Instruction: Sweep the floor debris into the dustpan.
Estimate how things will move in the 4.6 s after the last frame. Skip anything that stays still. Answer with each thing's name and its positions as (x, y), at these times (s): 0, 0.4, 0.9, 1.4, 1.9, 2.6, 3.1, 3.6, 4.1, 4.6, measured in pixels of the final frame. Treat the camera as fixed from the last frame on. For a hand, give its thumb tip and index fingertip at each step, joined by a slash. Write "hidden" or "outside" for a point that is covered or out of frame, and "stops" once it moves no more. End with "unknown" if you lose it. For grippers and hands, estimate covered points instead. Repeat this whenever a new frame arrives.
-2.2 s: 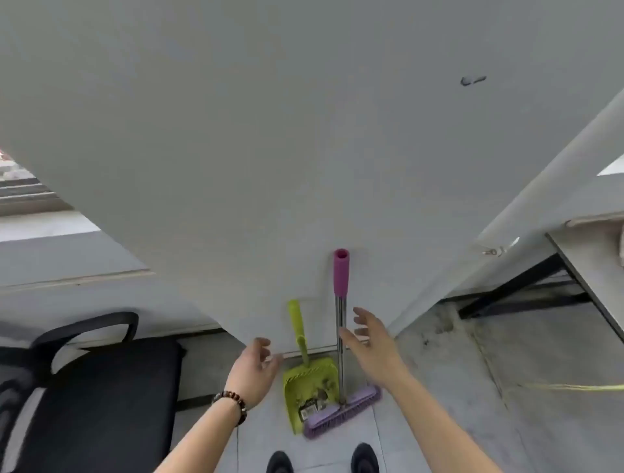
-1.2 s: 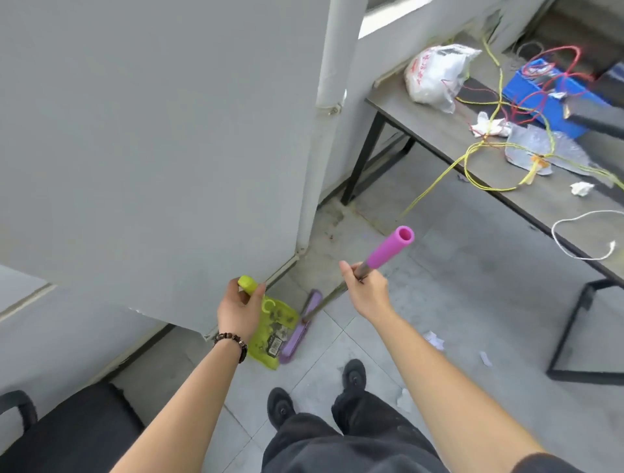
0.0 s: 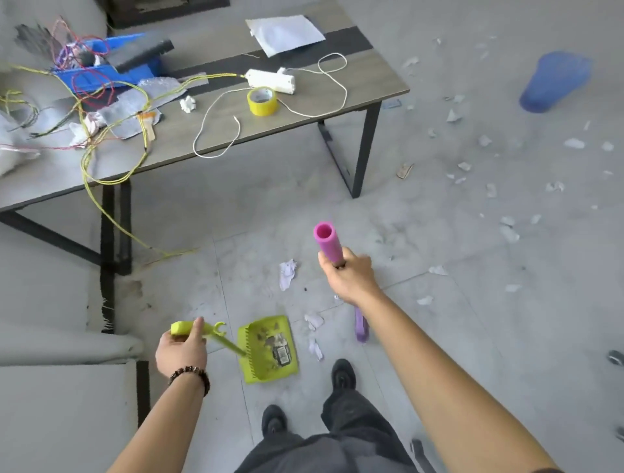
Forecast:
purple broom with pink grip: (341, 268) (360, 318) (340, 371) (372, 355) (368, 420) outside (284, 447) (308, 328) (323, 247) (286, 273)
green long-handled dustpan: (263, 349) (253, 377) (235, 405) (283, 413) (282, 432) (246, 446) (228, 455) (237, 346) (255, 279) (212, 285)
large crumpled white paper: (287, 274) (287, 274) (287, 274) (287, 274) (287, 274) (287, 274) (287, 274) (287, 274) (287, 274) (225, 252)
white paper scrap: (314, 319) (314, 319) (314, 319) (314, 319) (314, 319) (247, 437) (216, 452) (227, 345) (249, 277) (203, 279)
white paper scrap: (315, 348) (315, 348) (315, 348) (315, 348) (315, 348) (300, 376) (294, 372) (277, 322) (278, 307) (273, 303)
left hand: (199, 313)/(193, 334) (196, 349)/(177, 348) (211, 400)/(192, 403) (231, 440)/(215, 462) outside (193, 459)/(194, 458) (178, 470)/outside (195, 375)/(186, 379) (212, 291)/(201, 301) (183, 275)/(171, 279)
right hand: (321, 254)/(329, 267) (362, 324)/(359, 311) (345, 401)/(341, 404) (384, 386)/(380, 383) (382, 458)/(371, 453) outside outside (307, 356)/(306, 365) (325, 261)/(323, 271) (296, 280)/(293, 281)

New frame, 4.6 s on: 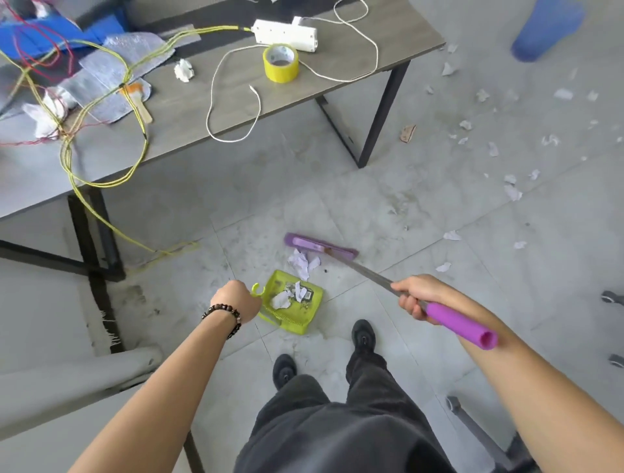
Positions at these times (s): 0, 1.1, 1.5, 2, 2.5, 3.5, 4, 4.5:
purple broom with pink grip: (380, 281) (379, 355) (487, 351) (599, 304) outside (536, 238) (598, 227) (570, 244)
green long-handled dustpan: (290, 303) (295, 319) (405, 301) (523, 266) (522, 252) (499, 176) (537, 174) (524, 181)
large crumpled white paper: (300, 263) (293, 325) (404, 305) (521, 269) (522, 255) (531, 201) (535, 176) (521, 182)
white paper scrap: (299, 292) (304, 295) (374, 280) (432, 269) hidden hidden hidden hidden
left hand: (255, 297)/(245, 306) (260, 329)/(253, 333) (358, 305)/(352, 304) (473, 262)/(478, 265) (494, 235)/(491, 237) (494, 168)/(483, 169) (509, 163)/(515, 160) (494, 172)/(499, 169)
right hand: (394, 288)/(398, 292) (386, 392)/(395, 399) (474, 377)/(488, 404) (588, 320)/(585, 322) outside (532, 262)/(545, 259) (586, 248)/(592, 246) (554, 269)/(560, 263)

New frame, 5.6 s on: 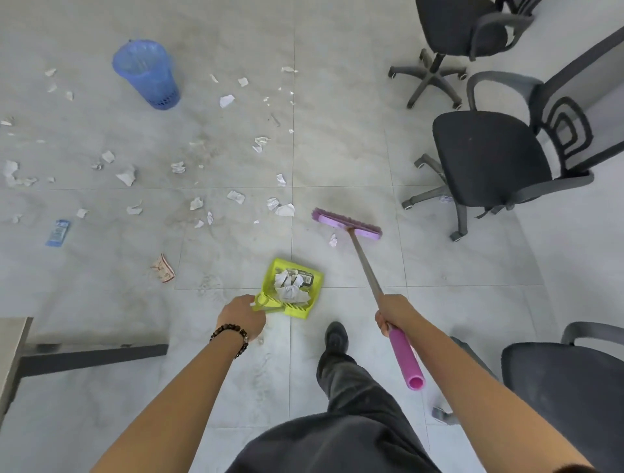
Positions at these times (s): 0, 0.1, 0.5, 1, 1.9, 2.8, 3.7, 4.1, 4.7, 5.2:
purple broom with pink grip: (374, 276) (376, 264) (370, 273) (296, 227) (284, 148) (245, 177) (225, 159) (248, 190) (176, 158) (221, 203)
green long-handled dustpan: (292, 289) (297, 273) (296, 261) (235, 246) (230, 180) (202, 205) (190, 215) (187, 220) (169, 224) (161, 227)
left hand: (258, 311)/(256, 296) (266, 293)/(265, 281) (274, 275)/(276, 276) (205, 263)/(208, 263) (197, 199)/(204, 200) (170, 233)/(171, 233) (169, 253)/(176, 257) (165, 253)/(170, 259) (148, 263)/(156, 264) (145, 260)/(149, 256)

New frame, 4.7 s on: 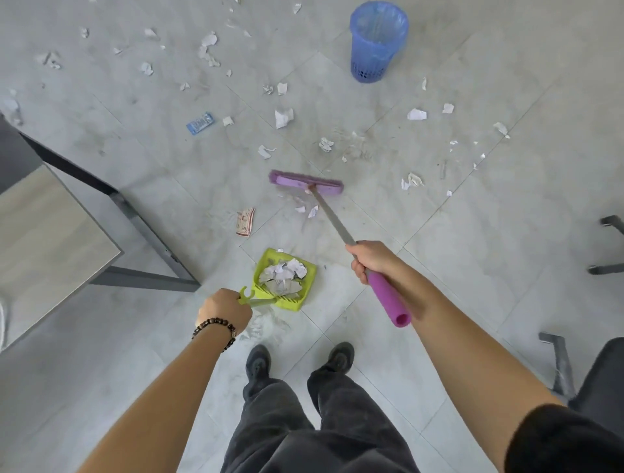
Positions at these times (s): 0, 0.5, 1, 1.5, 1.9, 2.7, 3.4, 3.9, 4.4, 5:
purple broom with pink grip: (344, 234) (345, 309) (346, 280) (327, 329) (308, 275) (245, 240) (273, 177) (302, 126) (310, 119) (252, 147)
green long-handled dustpan: (284, 280) (275, 282) (271, 299) (264, 305) (253, 292) (172, 245) (208, 193) (252, 173) (252, 175) (216, 181)
orange and white wrapper: (245, 221) (245, 221) (245, 221) (245, 221) (245, 221) (182, 206) (205, 153) (255, 112) (251, 158) (210, 167)
left hand: (238, 309)/(243, 313) (237, 306)/(244, 305) (219, 330)/(222, 335) (219, 338)/(225, 340) (201, 341)/(206, 348) (164, 282)/(165, 282) (170, 236)/(180, 235) (222, 211)/(228, 210) (209, 209)/(215, 211) (202, 218)/(210, 218)
right hand: (348, 250)/(354, 256) (357, 334)/(353, 339) (358, 297)/(364, 303) (337, 358)/(332, 358) (313, 291)/(323, 296) (263, 269)/(256, 262) (285, 195)/(285, 189) (316, 144)/(310, 148) (327, 123)/(329, 115) (276, 159)/(270, 164)

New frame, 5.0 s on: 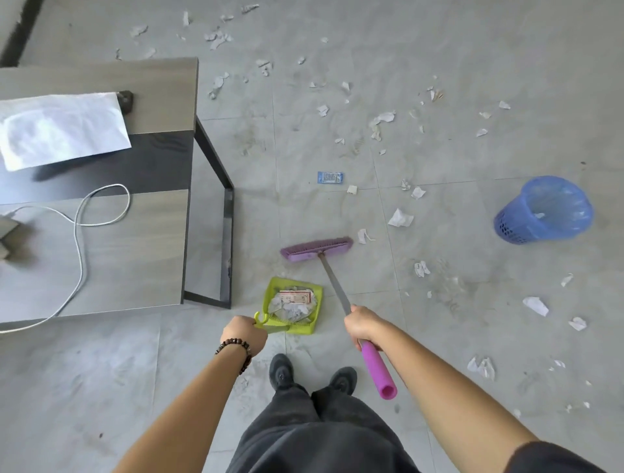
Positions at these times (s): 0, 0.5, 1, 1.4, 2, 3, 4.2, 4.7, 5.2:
purple broom with pink grip: (343, 297) (361, 285) (317, 304) (338, 300) (421, 246) (432, 210) (415, 195) (385, 151) (386, 183)
green long-handled dustpan: (292, 306) (273, 312) (255, 313) (255, 305) (334, 237) (360, 214) (335, 189) (328, 162) (320, 159)
orange and white wrapper: (294, 296) (276, 302) (257, 303) (254, 298) (335, 231) (360, 207) (327, 182) (322, 154) (316, 156)
blue wrapper: (330, 178) (330, 178) (330, 178) (330, 178) (330, 178) (330, 178) (330, 178) (330, 178) (311, 142)
left hand: (255, 337)/(262, 337) (233, 321)/(237, 326) (211, 334)/(218, 338) (221, 316)/(225, 321) (291, 258)/(300, 257) (328, 224)/(331, 229) (305, 199)/(308, 204) (297, 177)/(302, 180) (293, 161)/(294, 167)
right hand: (356, 332)/(349, 321) (373, 302)/(377, 303) (329, 336)/(324, 335) (349, 308)/(356, 312) (415, 274)/(417, 279) (439, 222)/(446, 220) (424, 213)/(430, 210) (381, 166)/(383, 167) (400, 200)/(390, 199)

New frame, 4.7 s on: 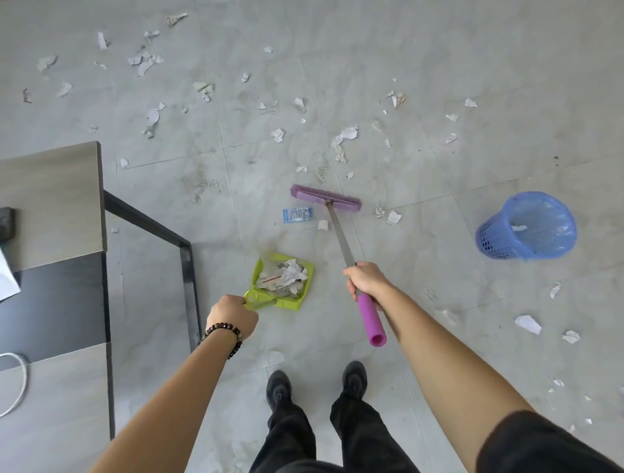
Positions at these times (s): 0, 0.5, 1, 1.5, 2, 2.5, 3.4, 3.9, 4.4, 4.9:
purple broom with pink grip: (349, 257) (356, 311) (325, 300) (366, 388) (420, 435) (356, 365) (468, 472) outside outside outside
green long-handled dustpan: (281, 283) (270, 277) (268, 287) (275, 321) (310, 346) (284, 362) (340, 374) (453, 400) (459, 409) (429, 428)
orange and white wrapper: (270, 280) (264, 278) (259, 288) (265, 316) (297, 344) (270, 363) (379, 381) (441, 391) (450, 396) (422, 411)
blue wrapper: (297, 215) (254, 263) (254, 270) (260, 297) (297, 325) (268, 344) (317, 349) (457, 371) (466, 380) (435, 394)
left hand: (242, 316)/(250, 318) (236, 290)/(239, 296) (233, 302)/(237, 306) (233, 333)/(238, 337) (249, 364)/(257, 366) (231, 392)/(238, 395) (296, 379)/(301, 386) (383, 391)/(393, 390) (392, 395)/(396, 398) (368, 399)/(376, 409)
right hand: (348, 276)/(349, 280) (376, 344)/(364, 333) (332, 335)/(327, 327) (382, 426)/(372, 403) outside (364, 397)/(355, 384) outside outside outside outside

